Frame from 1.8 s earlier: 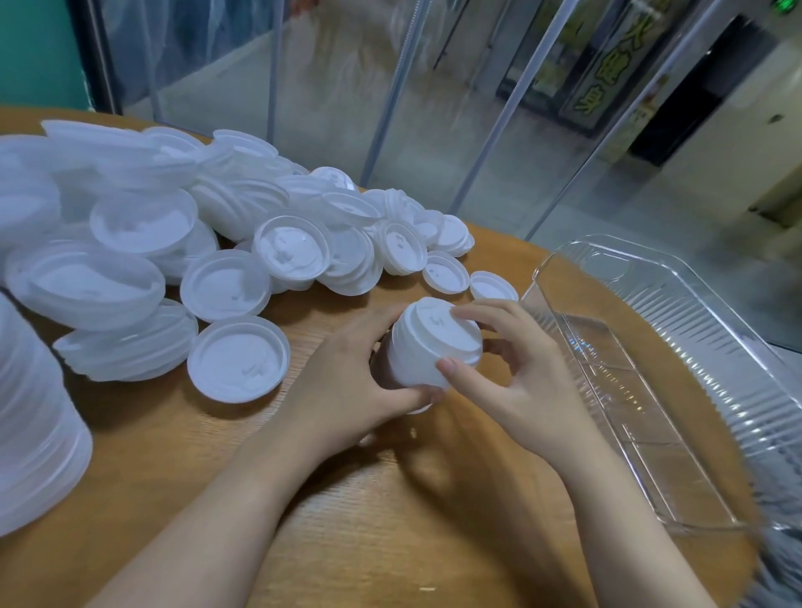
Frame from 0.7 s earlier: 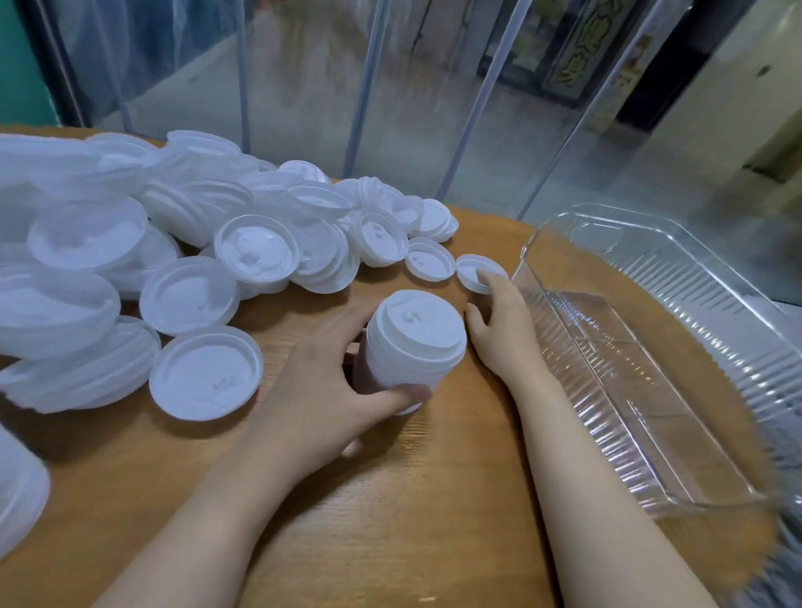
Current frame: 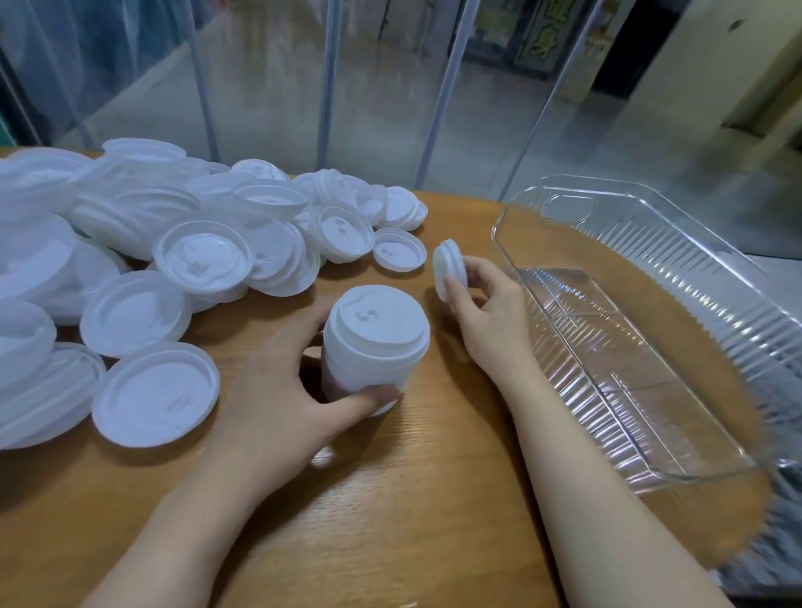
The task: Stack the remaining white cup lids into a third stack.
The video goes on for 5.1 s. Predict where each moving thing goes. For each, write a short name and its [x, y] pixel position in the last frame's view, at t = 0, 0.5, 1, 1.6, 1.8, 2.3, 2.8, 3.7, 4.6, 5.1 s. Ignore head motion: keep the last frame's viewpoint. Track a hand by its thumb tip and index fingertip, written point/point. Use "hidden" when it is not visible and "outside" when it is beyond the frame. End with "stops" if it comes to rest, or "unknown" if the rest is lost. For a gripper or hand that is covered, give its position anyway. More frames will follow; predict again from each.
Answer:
white cup lid: [449, 270] [441, 286] [436, 296] [384, 282] [385, 297] [381, 315] [385, 316] [386, 309] [384, 313] hidden
white cup lid: [399, 249] [399, 249] [399, 249] [399, 249] [399, 249] [399, 249] [399, 249] [428, 266] [424, 253] [397, 272]
right hand: [450, 279]/[443, 267] [464, 286]/[463, 269] [418, 311]/[450, 272] [391, 309]/[398, 256] [391, 318]/[396, 264] [374, 353]/[379, 277] [423, 277]/[425, 262] [459, 258]/[452, 246] [408, 267]/[433, 241] [407, 313]/[372, 243]

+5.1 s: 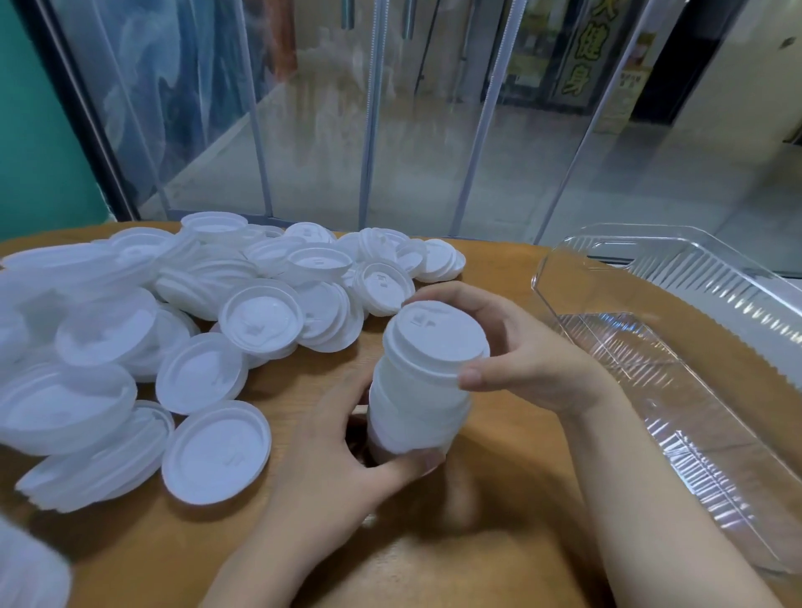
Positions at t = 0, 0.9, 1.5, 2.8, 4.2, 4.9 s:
stack of white cup lids: [415, 407] [411, 402] [405, 398] [386, 426] [391, 419] [390, 421]
white cup lid: [437, 337] [413, 374] [397, 373] [369, 401] hidden hidden
white cup lid: [383, 287] [383, 287] [383, 287] [479, 319] [391, 384] [392, 399]
left hand: [439, 470]/[422, 382] [442, 458]/[415, 361] [437, 463]/[402, 361] [420, 500]/[392, 387] [424, 478]/[394, 372] [424, 479]/[392, 370]
right hand: [448, 379]/[412, 307] [433, 410]/[391, 342] [419, 312]/[420, 292] [499, 322]/[504, 314] [402, 411]/[414, 348] [392, 434]/[412, 332]

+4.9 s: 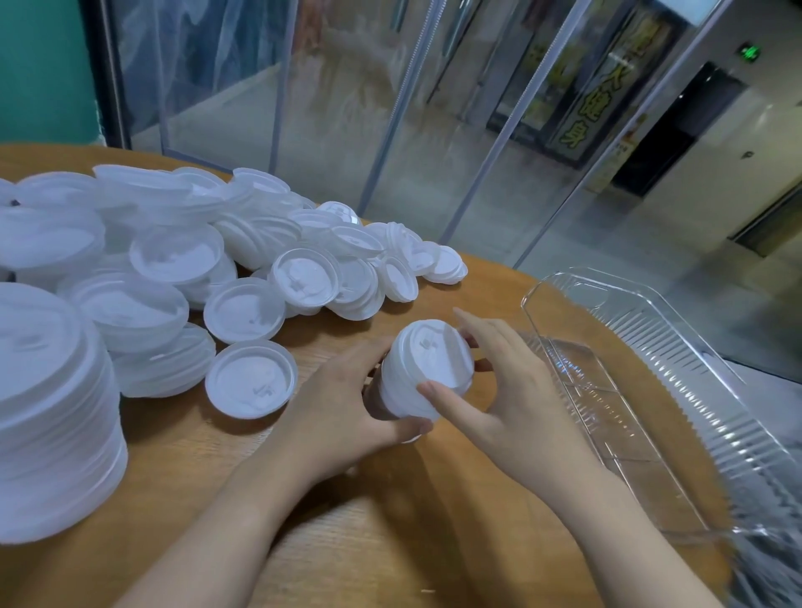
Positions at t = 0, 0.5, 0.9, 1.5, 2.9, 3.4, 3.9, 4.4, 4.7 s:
white cup lid: [399, 278] [399, 278] [399, 278] [399, 278] [409, 285] [463, 321] [465, 334] [493, 292] [467, 344]
left hand: [433, 426]/[422, 341] [442, 422]/[423, 321] [438, 417]/[432, 336] [441, 414]/[434, 338] [434, 431]/[427, 349] [437, 441]/[429, 351] [439, 438]/[433, 352] [441, 439]/[435, 347] [440, 434]/[430, 346]
right hand: [426, 383]/[447, 314] [424, 380]/[444, 304] [416, 386]/[427, 317] [415, 380]/[426, 317] [416, 292]/[418, 296] [481, 328]/[482, 328] [453, 347]/[485, 323] [477, 319]/[491, 270] [455, 394]/[456, 320]

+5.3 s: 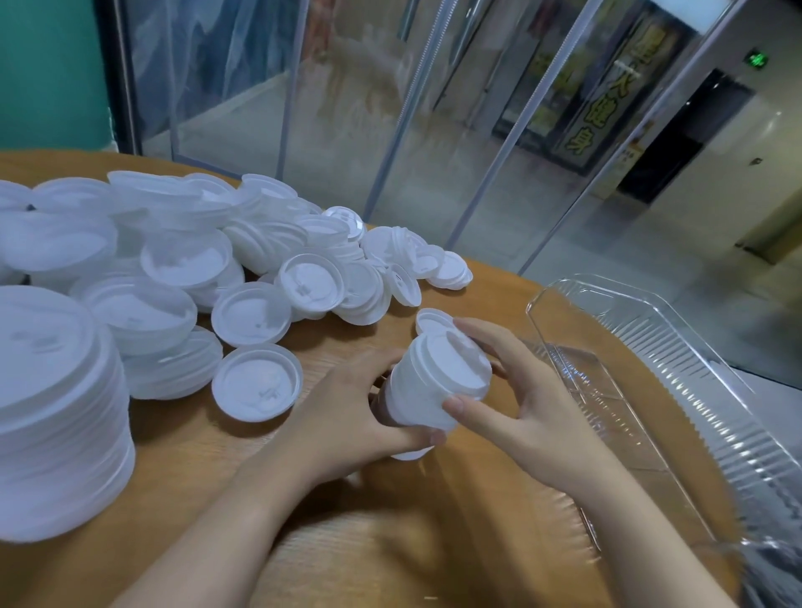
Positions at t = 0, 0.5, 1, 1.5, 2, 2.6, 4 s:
white cup lid: [434, 321] [434, 321] [445, 323] [453, 328] [464, 340] [489, 342] [461, 366]
left hand: [447, 438]/[441, 355] [433, 457]/[443, 381] [442, 465]/[444, 360] [439, 465]/[443, 369] [442, 467]/[453, 363] [440, 459]/[446, 382] [440, 455]/[448, 374]
right hand: [444, 400]/[452, 328] [458, 386]/[451, 327] [427, 344]/[433, 314] [460, 323]/[466, 308] [451, 346]/[477, 329] [486, 362]/[493, 321] [457, 392]/[470, 338]

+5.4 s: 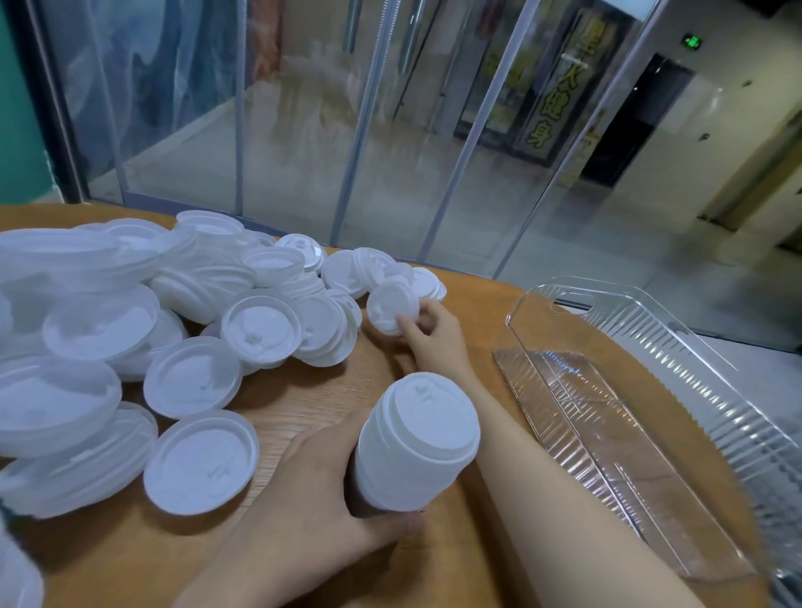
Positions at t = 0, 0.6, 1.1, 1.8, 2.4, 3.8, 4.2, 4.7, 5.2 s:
stack of white cup lids: [411, 444] [409, 447] [411, 446] [413, 447] [395, 479] [315, 521] [309, 518] [312, 520] [320, 545]
white cup lid: [392, 307] [425, 357] [458, 343] [448, 419] [421, 451] [335, 494] [329, 482] [332, 475] [326, 490]
white cup lid: [261, 328] [261, 328] [261, 328] [261, 328] [261, 328] [283, 331] [416, 359] [447, 463] [419, 478]
left hand: [423, 522]/[424, 410] [429, 526]/[422, 421] [434, 524]/[421, 423] [423, 516]/[414, 453] [414, 557]/[407, 448] [327, 602]/[320, 467] outside/[325, 492] outside/[320, 500] outside/[334, 515]
right hand: [401, 318]/[400, 309] [417, 375]/[451, 342] [449, 360]/[472, 336] [448, 471]/[459, 385] [404, 491]/[418, 401] [256, 377]/[267, 282] [385, 366]/[410, 325] [419, 507]/[453, 446] [409, 601]/[412, 408]

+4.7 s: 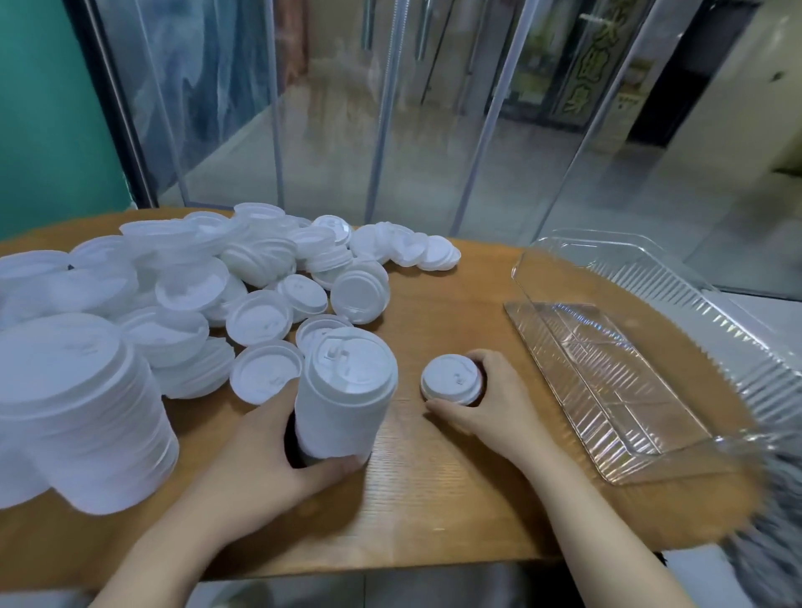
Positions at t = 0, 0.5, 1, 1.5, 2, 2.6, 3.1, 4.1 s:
stack of white cup lids: [342, 399] [348, 413] [367, 416] stops
white cup lid: [451, 380] [400, 341] [387, 377] [373, 381] [382, 375] [385, 389] [377, 387] hidden
white cup lid: [322, 333] [322, 333] [322, 333] [322, 333] [322, 333] [330, 333] [385, 341] [385, 321]
left hand: [369, 464]/[348, 390] [370, 466]/[357, 395] [381, 473]/[375, 411] [390, 480]/[376, 397] [383, 479]/[365, 388] [374, 477]/[369, 380] [376, 479]/[373, 366] [381, 473]/[368, 388]
right hand: [427, 408]/[458, 370] [389, 398]/[398, 304] [380, 435]/[378, 343] [359, 438]/[360, 346] [404, 319]/[388, 311] [330, 352]/[330, 336] [389, 336]/[390, 320] [382, 369]/[384, 285]

